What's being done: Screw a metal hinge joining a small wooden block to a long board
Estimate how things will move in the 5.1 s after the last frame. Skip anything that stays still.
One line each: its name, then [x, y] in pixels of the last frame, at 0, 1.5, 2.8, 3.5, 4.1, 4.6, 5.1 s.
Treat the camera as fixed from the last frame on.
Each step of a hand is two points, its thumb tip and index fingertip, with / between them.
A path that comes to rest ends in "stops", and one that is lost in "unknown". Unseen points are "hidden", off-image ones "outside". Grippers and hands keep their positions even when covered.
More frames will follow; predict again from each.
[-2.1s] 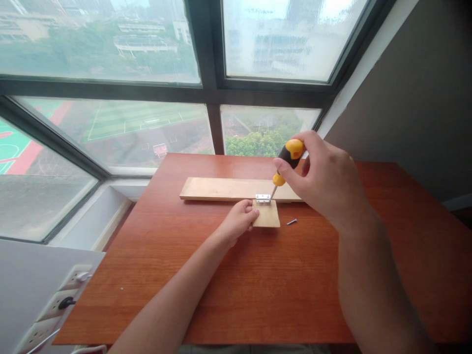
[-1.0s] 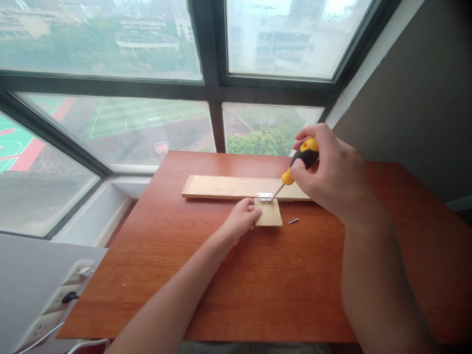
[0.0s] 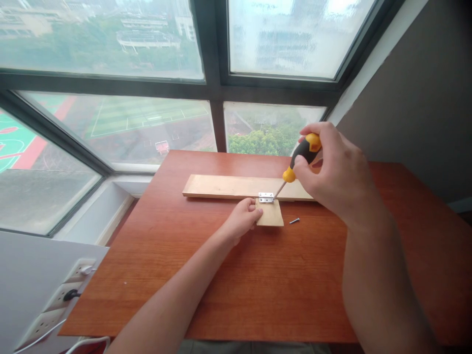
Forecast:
yellow and black screwdriver: [294, 168] [298, 172] [300, 174] stops
right hand: [297, 159]/[300, 136] [301, 157]/[302, 145] [303, 159]/[305, 148] [302, 155]/[308, 154] [307, 162]/[306, 149] [306, 164]/[305, 150] [306, 167]/[306, 150]

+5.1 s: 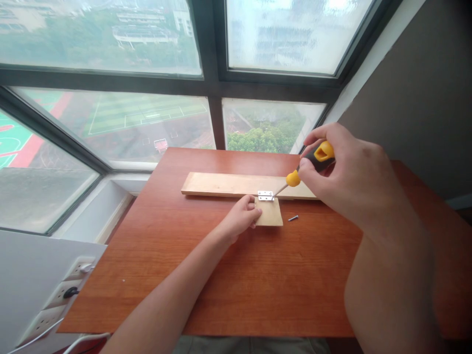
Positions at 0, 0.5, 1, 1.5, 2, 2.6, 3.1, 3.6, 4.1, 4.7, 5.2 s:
yellow and black screwdriver: [299, 173] [302, 170] [300, 171] [291, 165] [293, 164] [294, 164] [292, 165] [291, 164] [297, 168] stops
right hand: [304, 164]/[304, 147] [306, 157]/[309, 137] [301, 157]/[305, 133] [297, 154]/[296, 131] [302, 152]/[291, 128] [299, 155]/[296, 122] [296, 155]/[291, 127] [299, 154]/[290, 123] [305, 157]/[293, 126] [302, 159]/[302, 128] [299, 156]/[304, 123]

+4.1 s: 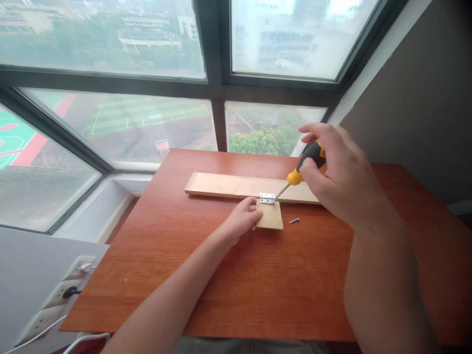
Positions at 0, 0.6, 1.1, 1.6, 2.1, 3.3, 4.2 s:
yellow and black screwdriver: [299, 171] [298, 171] [300, 172] [343, 162] hidden hidden hidden
right hand: [307, 160]/[296, 130] [304, 162]/[305, 132] [302, 160]/[306, 127] [354, 153]/[364, 96] [270, 192]/[280, 201] [276, 196]/[277, 201] [287, 198]/[281, 201]

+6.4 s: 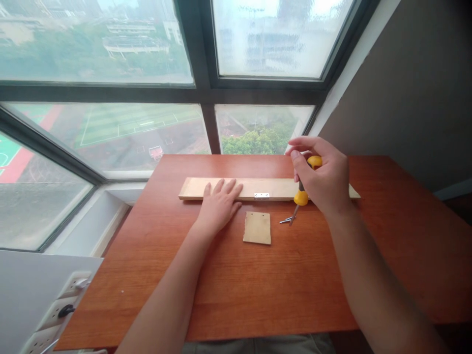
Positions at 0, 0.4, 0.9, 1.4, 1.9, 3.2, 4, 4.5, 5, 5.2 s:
yellow and black screwdriver: [303, 190] [301, 187] [287, 174] [284, 175] [277, 168] [280, 172] [277, 170] [275, 172] [270, 170] [270, 169]
metal hinge: [262, 196] [255, 202] [255, 203] [256, 203] [259, 201] stops
left hand: [239, 201]/[243, 187] [227, 203]/[236, 195] [240, 206]/[236, 188] [241, 206]/[236, 189] [244, 205]/[239, 187] unknown
right hand: [292, 154]/[288, 146] [305, 146]/[302, 143] [305, 133]/[300, 129] [295, 134]/[291, 132] [275, 140]/[270, 128] [278, 161]/[293, 138] [287, 157]/[292, 135] [289, 159]/[288, 138] [274, 157]/[277, 139] [266, 160]/[284, 131]

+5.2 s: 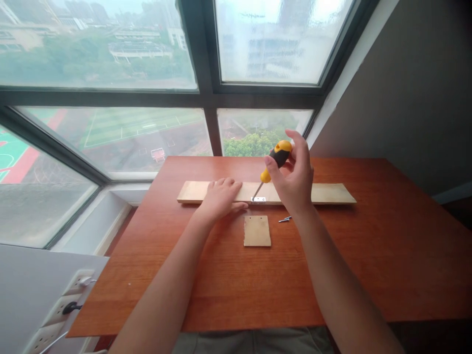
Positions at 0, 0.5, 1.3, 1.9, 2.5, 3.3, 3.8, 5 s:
left hand: [247, 206]/[243, 187] [250, 207]/[243, 188] [251, 209]/[244, 189] [252, 215]/[244, 188] [252, 210]/[245, 188] stops
right hand: [265, 162]/[282, 135] [281, 161]/[298, 138] [274, 166]/[283, 138] [270, 168]/[278, 143] [273, 161]/[272, 139] [278, 157]/[270, 141] [268, 157]/[268, 157] [259, 157]/[260, 155]

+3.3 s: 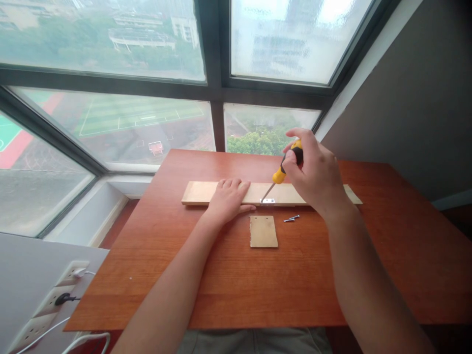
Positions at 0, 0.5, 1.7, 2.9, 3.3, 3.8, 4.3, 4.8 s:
right hand: [291, 155]/[284, 137] [281, 154]/[280, 154] [272, 153]/[271, 151] [273, 156]/[263, 147] [273, 152]/[268, 149] [278, 155]/[269, 150] stops

